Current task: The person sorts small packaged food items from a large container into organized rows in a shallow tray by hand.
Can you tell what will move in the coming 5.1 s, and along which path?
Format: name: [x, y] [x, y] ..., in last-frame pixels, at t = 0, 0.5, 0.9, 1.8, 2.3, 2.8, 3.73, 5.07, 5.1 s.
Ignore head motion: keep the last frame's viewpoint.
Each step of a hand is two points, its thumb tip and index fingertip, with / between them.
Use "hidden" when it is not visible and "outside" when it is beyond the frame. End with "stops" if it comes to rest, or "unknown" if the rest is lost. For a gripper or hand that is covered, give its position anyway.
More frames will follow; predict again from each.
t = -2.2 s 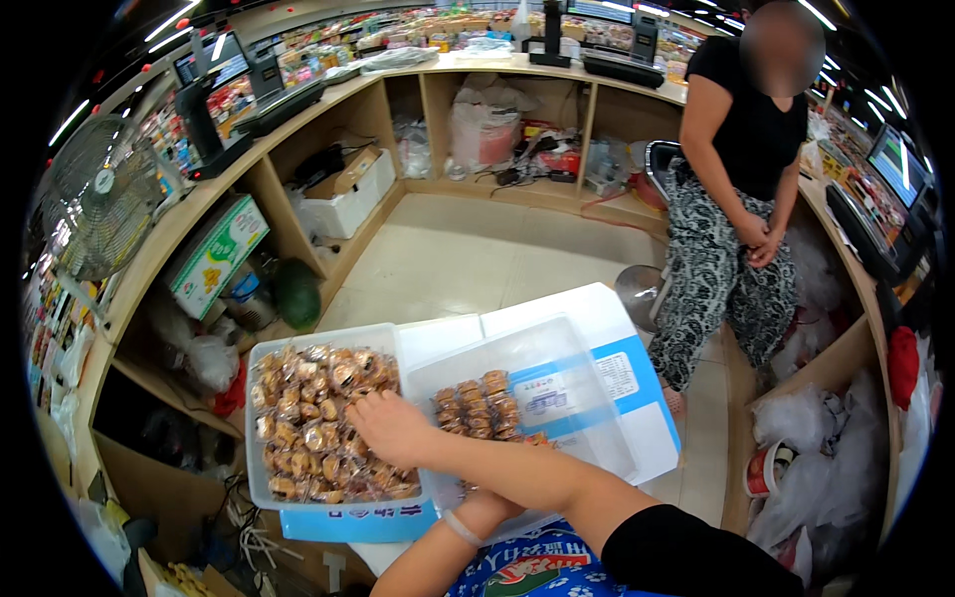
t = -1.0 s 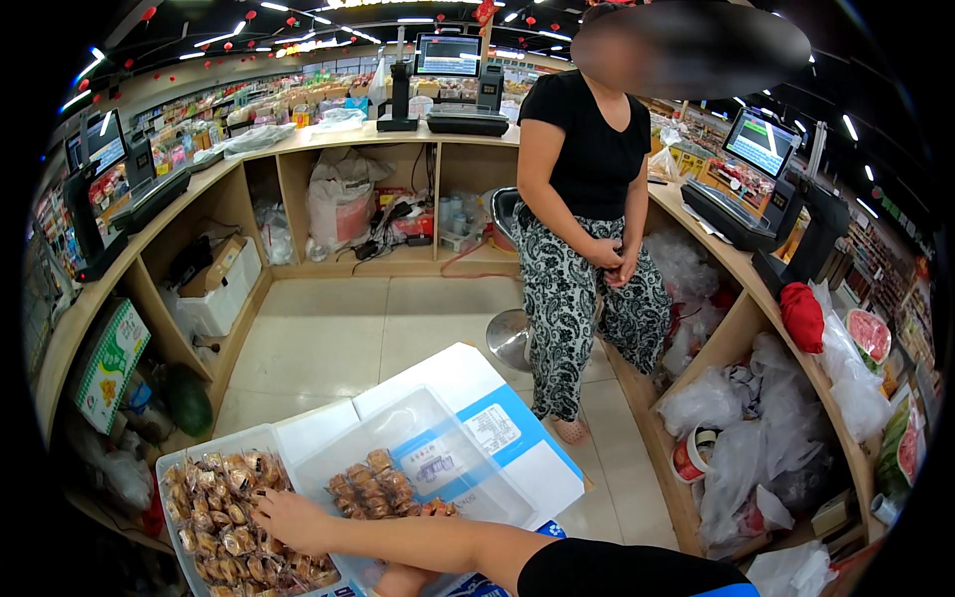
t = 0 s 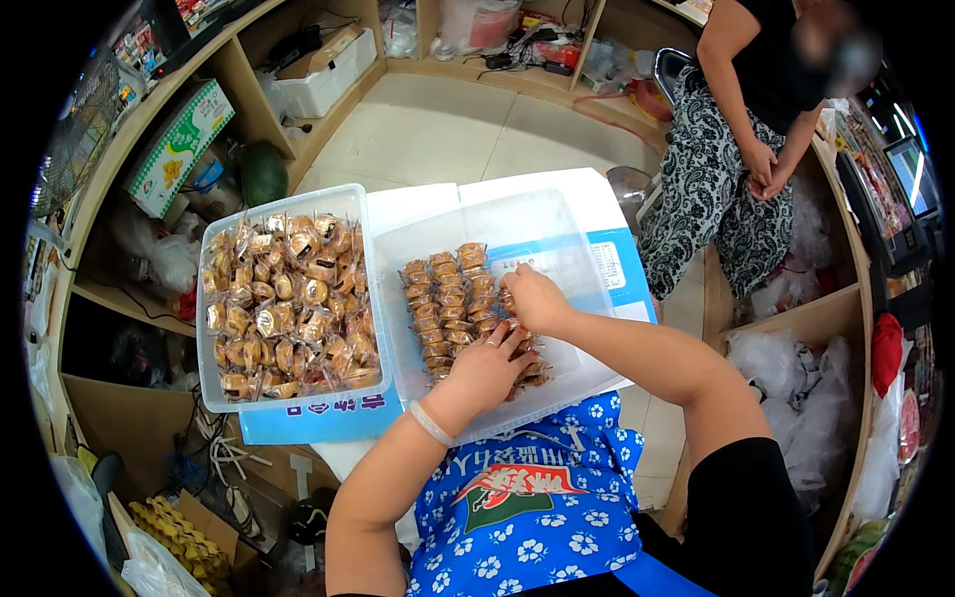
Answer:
left hand: [512, 388]/[532, 353] [513, 388]/[534, 349] [517, 355]/[531, 318] [552, 331]/[551, 304] [569, 323]/[567, 296] [560, 328]/[557, 301] [563, 345]/[564, 313] [550, 349]/[549, 319] [550, 350]/[549, 320]
right hand: [519, 301]/[509, 284] [511, 299]/[504, 292] [508, 293]/[509, 293] [370, 267]/[356, 264] [289, 321]/[287, 294] [264, 362]/[258, 341] [304, 345]/[281, 317] [303, 289]/[317, 264] [301, 289]/[315, 263]

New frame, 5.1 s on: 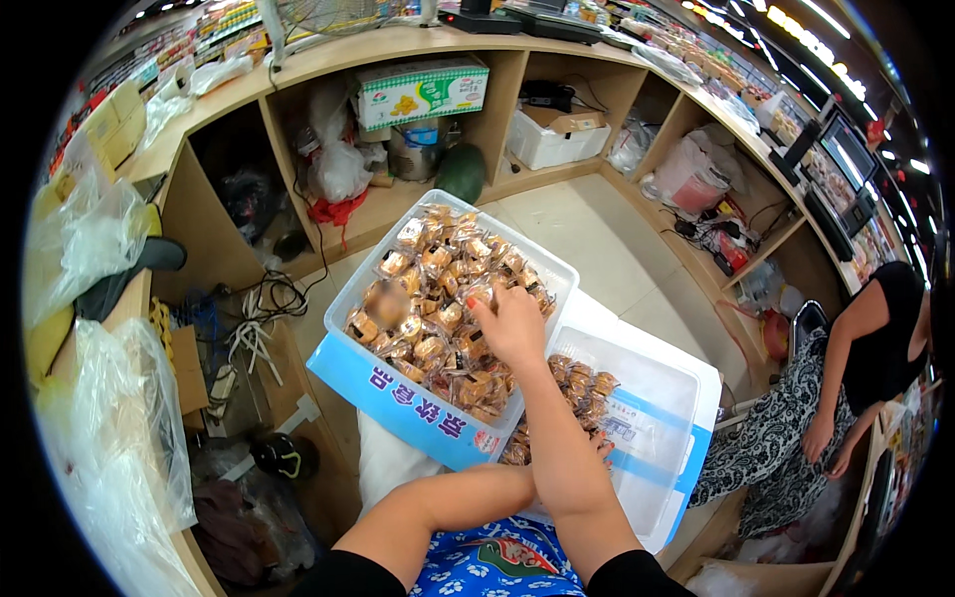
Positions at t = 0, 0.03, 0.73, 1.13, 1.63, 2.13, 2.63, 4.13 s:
small wrapped golden pastry: hidden hidden hidden [538, 279] [614, 404] [610, 410] [600, 407] hidden
left hand: [588, 482]/[605, 460] [588, 483]/[604, 460] [566, 485]/[595, 456] [589, 475]/[606, 457] [583, 469]/[603, 454] [584, 469]/[602, 454] [581, 468]/[604, 451] [596, 459]/[613, 433]
right hand: [478, 303]/[499, 294] [477, 302]/[499, 292] [447, 317]/[451, 282] [540, 300]/[537, 275] [615, 421]/[626, 388] [604, 425]/[612, 395] [609, 401]/[606, 391] [624, 358]/[620, 350]

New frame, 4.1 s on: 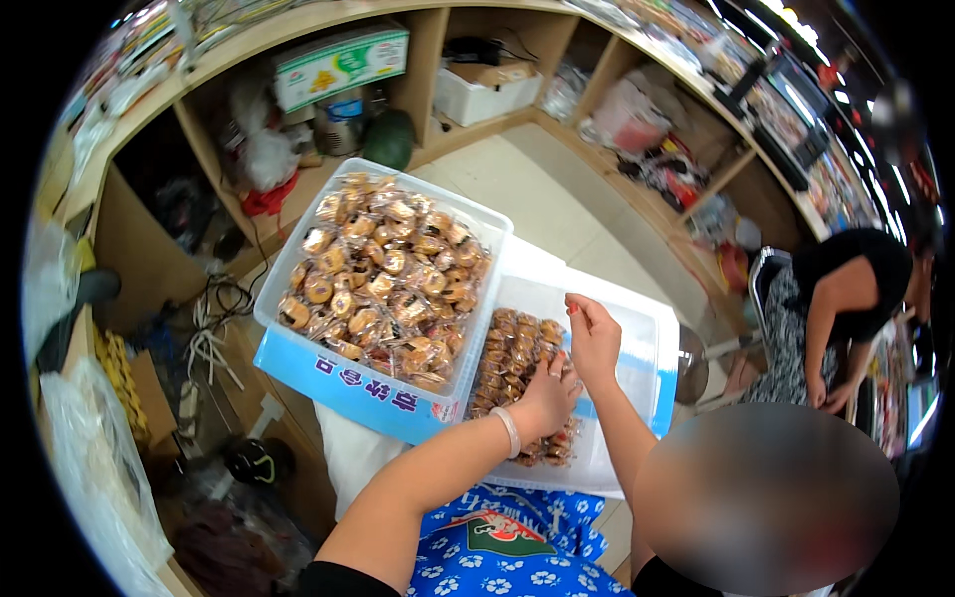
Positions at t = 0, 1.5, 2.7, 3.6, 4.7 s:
small wrapped golden pastry: hidden [456, 275] [575, 336] [563, 338] [571, 336]
left hand: [562, 413]/[576, 384] [572, 424]/[589, 379] [557, 404]/[573, 382] [551, 427]/[570, 382] [548, 469]/[558, 427]
right hand: [572, 306]/[566, 298] [465, 293]/[449, 275] [579, 346]/[579, 333] [562, 346]/[567, 339] [574, 338]/[573, 321]

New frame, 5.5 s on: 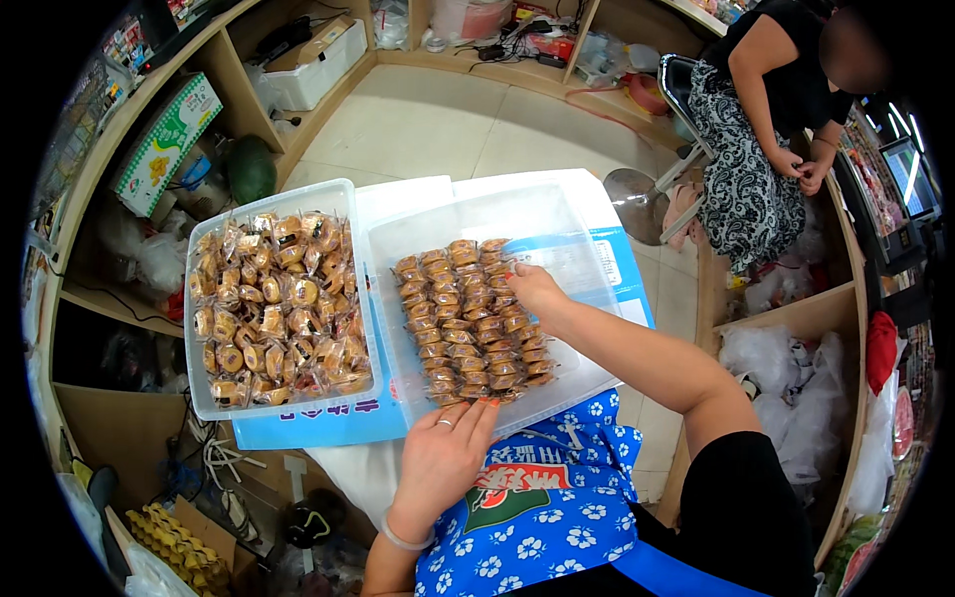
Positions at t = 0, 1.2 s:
right hand: [503, 272]/[510, 272] [527, 301]/[540, 272]

